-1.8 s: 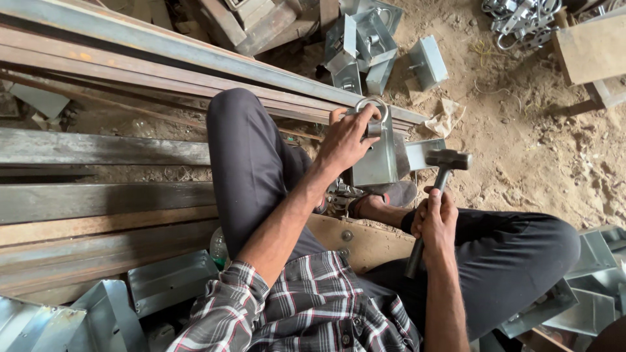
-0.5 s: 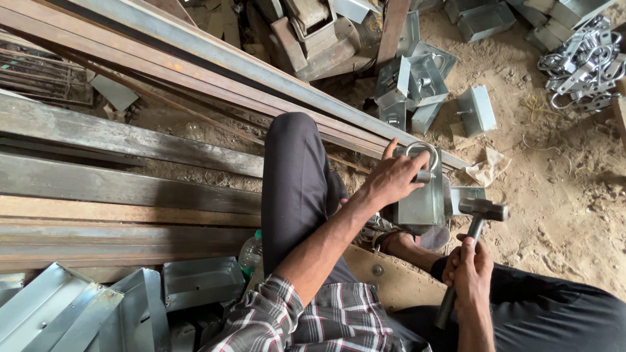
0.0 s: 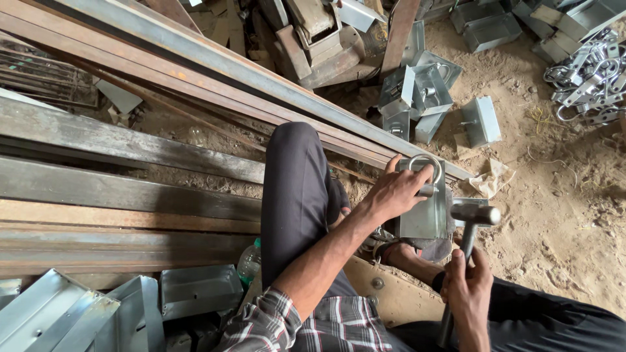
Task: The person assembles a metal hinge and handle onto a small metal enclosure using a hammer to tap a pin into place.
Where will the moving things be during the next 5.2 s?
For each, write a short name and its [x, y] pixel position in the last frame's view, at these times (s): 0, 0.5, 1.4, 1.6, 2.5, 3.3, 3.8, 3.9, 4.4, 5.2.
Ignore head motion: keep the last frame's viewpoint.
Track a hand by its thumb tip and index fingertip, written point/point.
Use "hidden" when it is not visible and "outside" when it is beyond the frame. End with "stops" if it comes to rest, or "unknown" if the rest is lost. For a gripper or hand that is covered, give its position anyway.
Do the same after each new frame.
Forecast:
steel hammer with dark handle: [464, 256] [452, 253] stops
right hand: [458, 252]/[457, 244] [441, 249]/[453, 242] [437, 248]/[447, 244] stops

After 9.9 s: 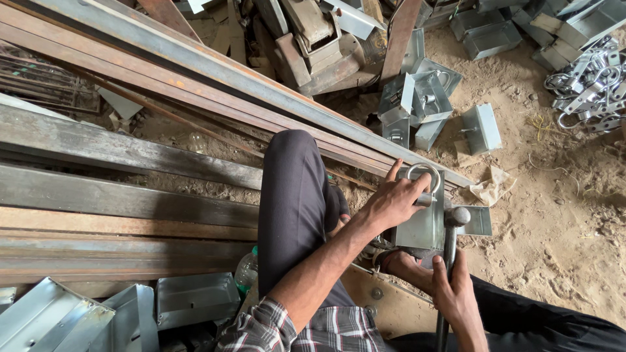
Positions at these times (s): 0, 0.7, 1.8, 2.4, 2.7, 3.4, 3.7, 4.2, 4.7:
steel hammer with dark handle: [449, 262] [448, 262] [447, 259] [446, 254] [449, 254] [452, 232] [460, 223] [513, 230] [535, 238]
small metal enclosure with ring handle: [420, 211] [419, 211] [419, 209] [416, 202] [421, 202] [421, 200] [416, 199] stops
left hand: [426, 209]/[428, 184] [426, 209]/[427, 184] [425, 207]/[429, 181] [416, 200]/[419, 182] [416, 203]/[415, 185] [415, 200]/[408, 190] [412, 199]/[409, 187] [411, 197]/[409, 188] [405, 192]/[410, 188]
right hand: [436, 257]/[442, 254] [436, 258]/[442, 254] [436, 256]/[443, 249] [436, 249]/[443, 243] [440, 250]/[448, 240] [446, 234]/[444, 237] [450, 226]/[449, 234] [496, 240]/[479, 252] [506, 241]/[501, 248]

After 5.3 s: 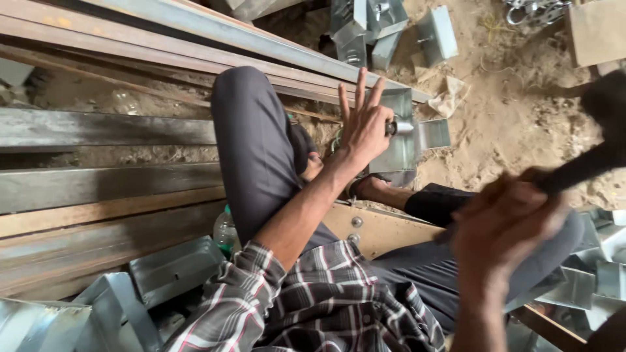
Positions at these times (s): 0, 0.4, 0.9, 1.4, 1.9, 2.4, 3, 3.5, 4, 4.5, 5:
steel hammer with dark handle: [558, 176] [499, 176] [456, 185] [459, 183] [447, 174] [418, 164] [437, 166] [426, 165] [416, 165] [435, 159] [429, 173]
small metal enclosure with ring handle: [390, 133] [397, 137] [396, 136] [401, 137] [399, 135] [398, 138] stops
left hand: [378, 130]/[383, 128] [380, 134]/[390, 130] [423, 132]/[366, 85] [419, 149]/[394, 76] [418, 144]/[384, 111] [417, 146]/[382, 111] [418, 146]/[385, 110] [421, 148]/[386, 110] [416, 148]/[387, 120] stops
right hand: [536, 193]/[499, 199] [487, 186]/[481, 191] [459, 181]/[442, 190] [467, 179]/[448, 181] [442, 175]/[436, 186] [407, 168]/[414, 174] [427, 168]/[429, 177] [414, 168]/[422, 171] [407, 168]/[417, 163] [427, 161]/[427, 169] [420, 178]/[428, 182]

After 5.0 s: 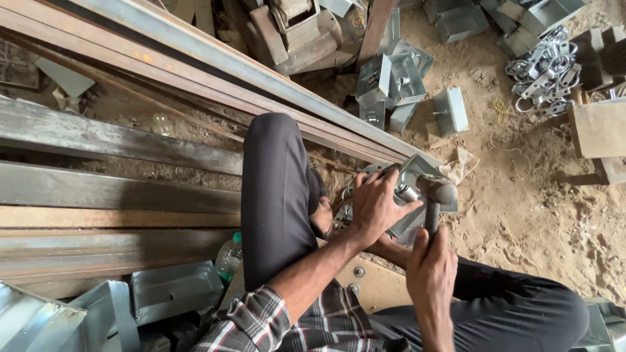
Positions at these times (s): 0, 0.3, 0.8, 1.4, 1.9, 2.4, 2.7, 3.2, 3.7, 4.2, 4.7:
steel hammer with dark handle: [430, 229] [433, 227] [447, 241] [466, 258] [464, 258] [463, 260] [455, 259] [446, 254] [457, 244] stops
left hand: [421, 204]/[397, 169] [420, 206]/[398, 178] [424, 197]/[402, 157] [421, 158]/[423, 161] [428, 162]/[420, 164] [393, 163]/[391, 158] [394, 165]/[396, 151] [388, 166]/[387, 158] [379, 169]/[375, 171] [380, 163]/[378, 160] [374, 166]/[375, 148]
right hand: [421, 232]/[428, 237] [424, 227]/[430, 239] [448, 241]/[433, 249] [471, 251]/[451, 254] [467, 252]/[449, 256] [465, 252]/[447, 259] [450, 248]/[441, 261] [433, 244]/[432, 259] [444, 245]/[448, 247] [443, 244]/[447, 236] [438, 244]/[445, 229]

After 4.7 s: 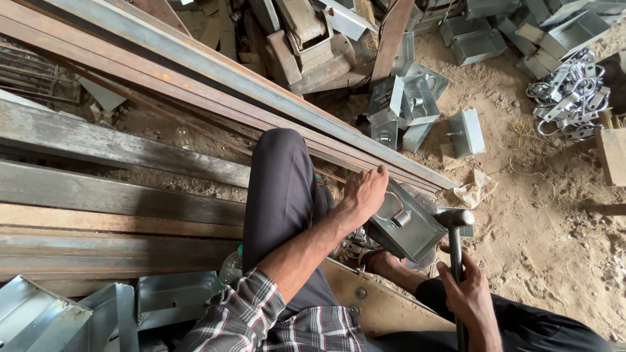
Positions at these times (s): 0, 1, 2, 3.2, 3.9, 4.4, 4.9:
left hand: [378, 181]/[379, 162] [375, 182]/[380, 162] [376, 184]/[381, 164] [377, 181]/[381, 164] [375, 188]/[378, 171] [373, 191]/[377, 171] [376, 192]/[376, 181]
right hand: [438, 261]/[447, 246] [437, 260]/[445, 245] [436, 261]/[446, 244] [438, 261]/[447, 251] [439, 261]/[447, 253] [439, 260]/[445, 261] [441, 264]/[448, 251]

